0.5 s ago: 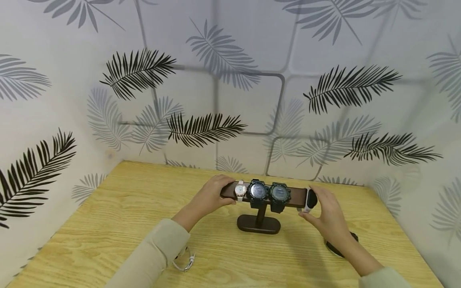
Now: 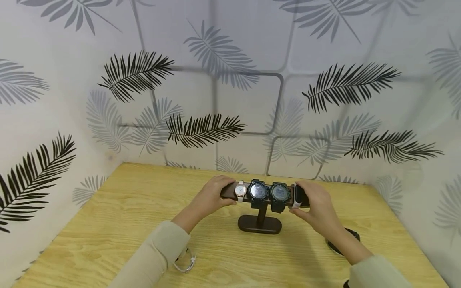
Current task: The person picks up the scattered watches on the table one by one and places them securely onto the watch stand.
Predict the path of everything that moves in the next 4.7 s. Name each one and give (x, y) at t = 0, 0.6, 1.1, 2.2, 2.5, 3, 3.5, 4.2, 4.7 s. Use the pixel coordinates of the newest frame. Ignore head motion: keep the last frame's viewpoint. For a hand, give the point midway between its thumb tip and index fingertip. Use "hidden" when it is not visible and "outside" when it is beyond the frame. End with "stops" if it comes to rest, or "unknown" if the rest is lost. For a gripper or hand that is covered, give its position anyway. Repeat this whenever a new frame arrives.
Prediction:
chunky black digital watch: (344, 242) (344, 242) (344, 242) (344, 242) (343, 241) (344, 240) (344, 232) (334, 220) (329, 206)
right hand: (289, 193) (286, 193) (298, 193) (332, 222) (339, 233) (340, 234) (338, 226) (326, 216) (323, 203)

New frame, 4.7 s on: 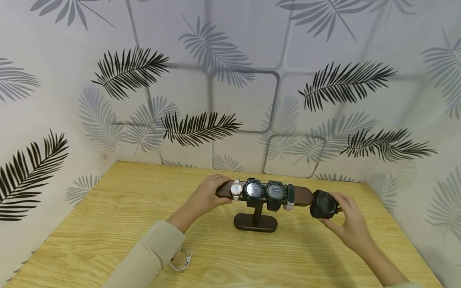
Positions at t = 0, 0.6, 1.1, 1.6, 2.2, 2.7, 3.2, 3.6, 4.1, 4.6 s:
chunky black digital watch: (324, 205) (308, 198) stops
white analog watch: (181, 259) (181, 259) (181, 259) (181, 259) (181, 259) (177, 257) (177, 256) (181, 247) (187, 237) (191, 230)
left hand: (234, 187) (233, 187) (233, 186) (221, 189) (193, 231) (184, 243) (179, 243) (181, 238) (187, 230) (196, 223)
right hand: (318, 202) (303, 194) (300, 193) (300, 193) (300, 195) (303, 196) (303, 196) (303, 195) stops

